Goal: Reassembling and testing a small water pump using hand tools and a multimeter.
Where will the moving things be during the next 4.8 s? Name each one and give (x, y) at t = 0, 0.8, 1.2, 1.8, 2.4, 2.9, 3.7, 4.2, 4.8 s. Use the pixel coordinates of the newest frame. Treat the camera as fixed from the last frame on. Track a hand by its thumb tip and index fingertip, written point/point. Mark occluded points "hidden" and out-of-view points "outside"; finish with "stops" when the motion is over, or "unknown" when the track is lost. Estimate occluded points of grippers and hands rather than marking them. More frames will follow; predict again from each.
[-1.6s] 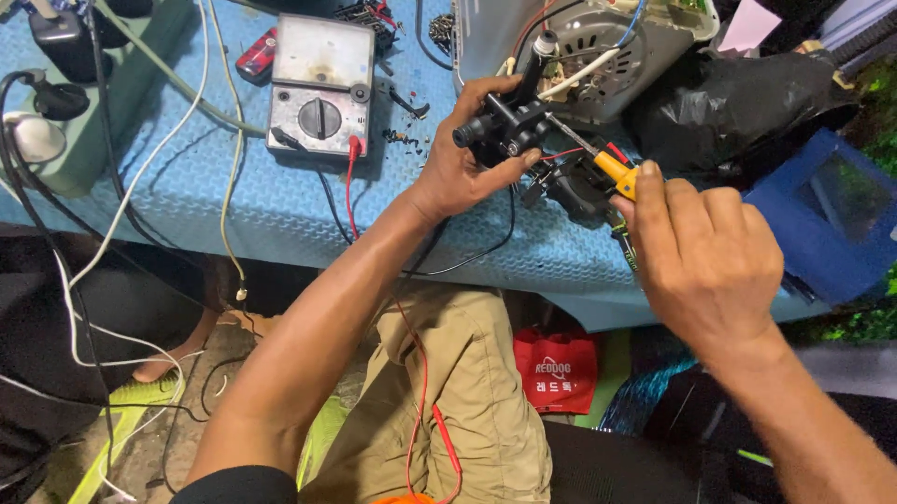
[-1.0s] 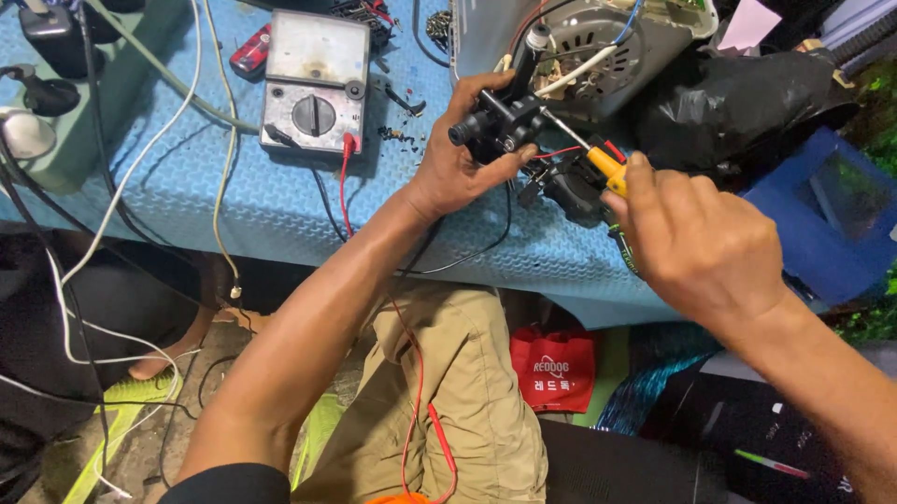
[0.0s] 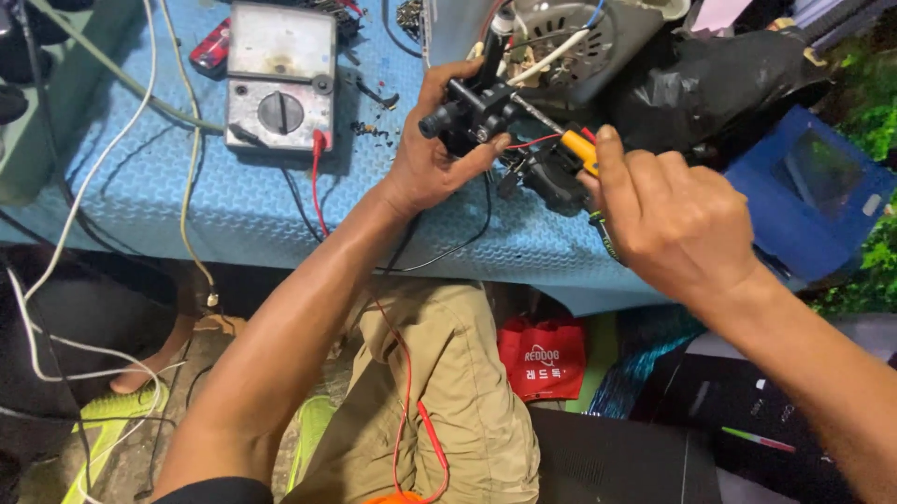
yellow-handled screwdriver: (583, 150) (586, 153) (581, 154) (581, 150) (579, 149) (581, 146) (555, 196) (546, 186) (551, 190)
right hand: (585, 174)/(604, 131) (592, 162)/(596, 171) (579, 174)/(595, 133) (582, 175)/(595, 137) (591, 159)/(582, 159) (590, 159)/(590, 149) (567, 212)/(561, 190) (576, 204)/(547, 187) (570, 224)/(595, 187)

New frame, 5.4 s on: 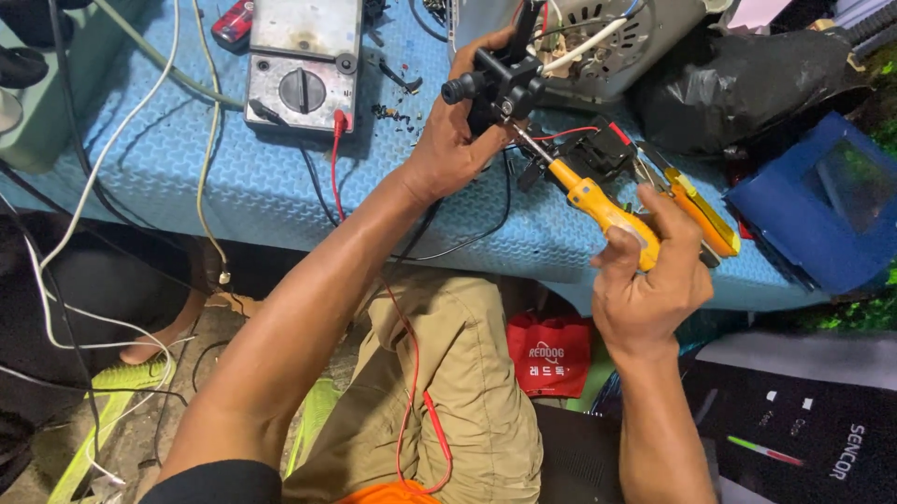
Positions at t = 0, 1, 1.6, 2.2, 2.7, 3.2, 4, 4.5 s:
yellow-handled screwdriver: (577, 186) (574, 199) (570, 203) (579, 198) (577, 191) (579, 186) stops
right hand: (621, 234)/(646, 198) (590, 247)/(631, 221) (588, 234)/(608, 226) (586, 219)/(604, 212) (577, 222)/(604, 187) (578, 213)/(603, 176) (592, 196)/(595, 205) (595, 194)/(576, 206)

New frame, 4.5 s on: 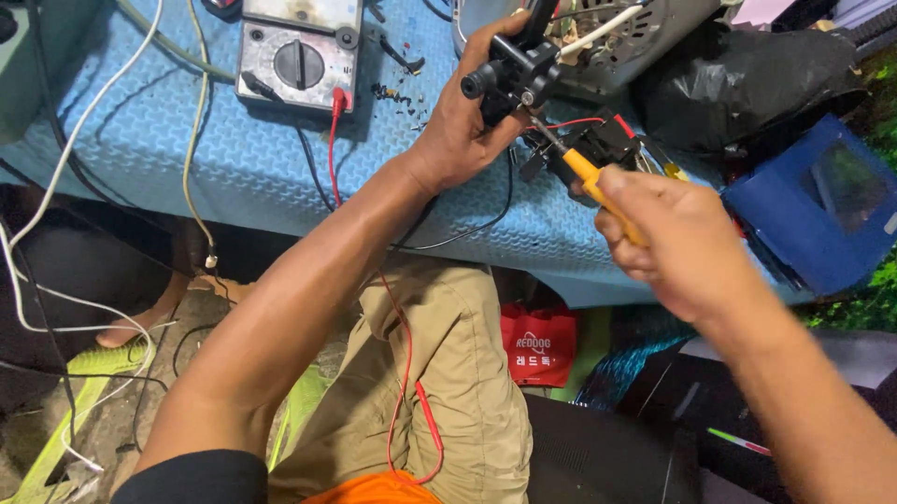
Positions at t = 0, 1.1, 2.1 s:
right hand: (601, 183)/(580, 195) (604, 177)/(598, 173) (577, 181)/(580, 158)

